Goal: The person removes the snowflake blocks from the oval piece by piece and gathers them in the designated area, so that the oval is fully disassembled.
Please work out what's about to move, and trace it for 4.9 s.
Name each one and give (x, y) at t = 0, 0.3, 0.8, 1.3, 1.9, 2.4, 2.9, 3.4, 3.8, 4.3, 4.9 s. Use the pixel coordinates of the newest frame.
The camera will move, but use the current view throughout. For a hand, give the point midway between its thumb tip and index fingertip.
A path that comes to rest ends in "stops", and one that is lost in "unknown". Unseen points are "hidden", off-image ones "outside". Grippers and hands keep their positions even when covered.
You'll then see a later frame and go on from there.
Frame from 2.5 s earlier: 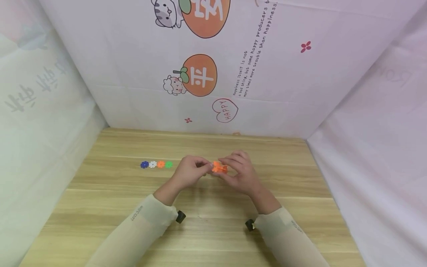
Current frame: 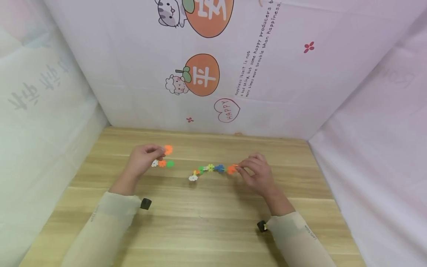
orange snowflake block: (168, 150) (161, 154) (148, 154) (140, 159) (139, 163) stops
left hand: (170, 152) (162, 154) (149, 154) (140, 159) (139, 163) (138, 164) (147, 160) (165, 162) (176, 161) (190, 163) (210, 169)
right hand: (241, 168) (240, 169) (240, 170) (240, 170) (239, 170) (239, 170) (237, 170) (237, 169) (236, 168) (234, 167) (231, 168)

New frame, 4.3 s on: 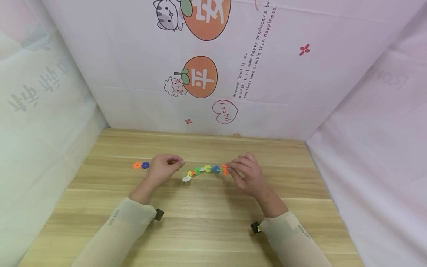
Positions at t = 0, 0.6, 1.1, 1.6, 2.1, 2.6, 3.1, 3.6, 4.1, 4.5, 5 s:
multicolored snowflake block chain: (206, 169) (207, 170) (215, 173) (215, 173) (214, 174) (212, 174) (206, 170) stops
orange snowflake block: (228, 166) (226, 167) (221, 167) (219, 169) (218, 169) (215, 168) (194, 153) (178, 155) (171, 161) (170, 168) (168, 172)
left hand: (188, 163) (208, 169) (218, 172) (219, 171) (218, 170) (217, 170) (197, 156) (180, 158) (173, 163) (171, 167) (169, 171)
right hand: (231, 167) (228, 169) (224, 171) (223, 171) (222, 174) (222, 175) (228, 173) stops

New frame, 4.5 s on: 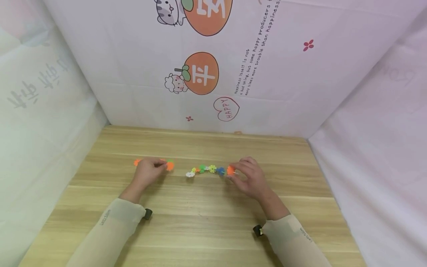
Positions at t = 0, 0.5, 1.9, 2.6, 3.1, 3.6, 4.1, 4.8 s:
orange snowflake block: (231, 171) (230, 171) (230, 171) (226, 171) (223, 172) (220, 173) stops
left hand: (171, 165) (170, 169) (171, 167) (191, 169) (208, 173) (220, 174) stops
right hand: (233, 172) (232, 172) (232, 172) (227, 172) (224, 173) (221, 174) (221, 175) (228, 176)

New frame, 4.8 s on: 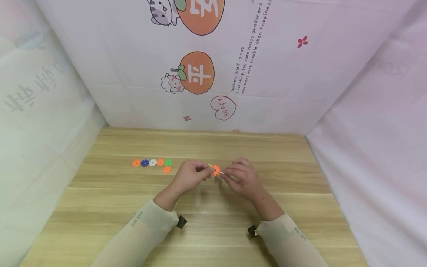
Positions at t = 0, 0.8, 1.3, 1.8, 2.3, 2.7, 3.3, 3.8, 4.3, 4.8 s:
orange snowflake block: (216, 171) (196, 164) (188, 164) (177, 164) (166, 164) (160, 163) (159, 167) stops
left hand: (217, 173) (199, 165) (190, 164) (179, 165) (168, 164) (162, 165) (159, 167) stops

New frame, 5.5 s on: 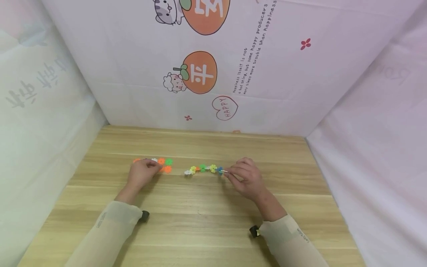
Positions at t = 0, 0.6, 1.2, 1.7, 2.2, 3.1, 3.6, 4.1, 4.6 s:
white snowflake block: (225, 171) (223, 170) (223, 170) (220, 171) (218, 172) (214, 172) (212, 172) (201, 163) (191, 165)
left hand: (165, 167) (188, 168) (206, 171) (217, 172) (219, 173) (218, 173) (216, 173) (202, 164) (193, 167)
right hand: (229, 173) (228, 172) (228, 170) (225, 172) (224, 175) (221, 175) (221, 176) (225, 174) (225, 174)

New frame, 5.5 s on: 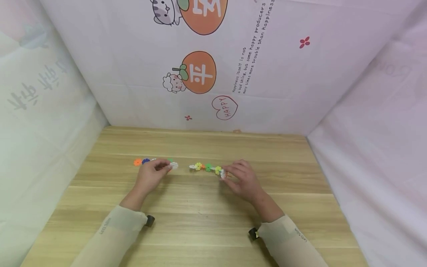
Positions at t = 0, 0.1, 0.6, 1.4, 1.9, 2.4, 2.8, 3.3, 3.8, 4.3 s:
white snowflake block: (173, 165) (171, 165) (161, 166) (151, 168) stops
left hand: (176, 166) (174, 166) (163, 167) (152, 169) (152, 169) (151, 169) (154, 168) (168, 166) (183, 168) (198, 171)

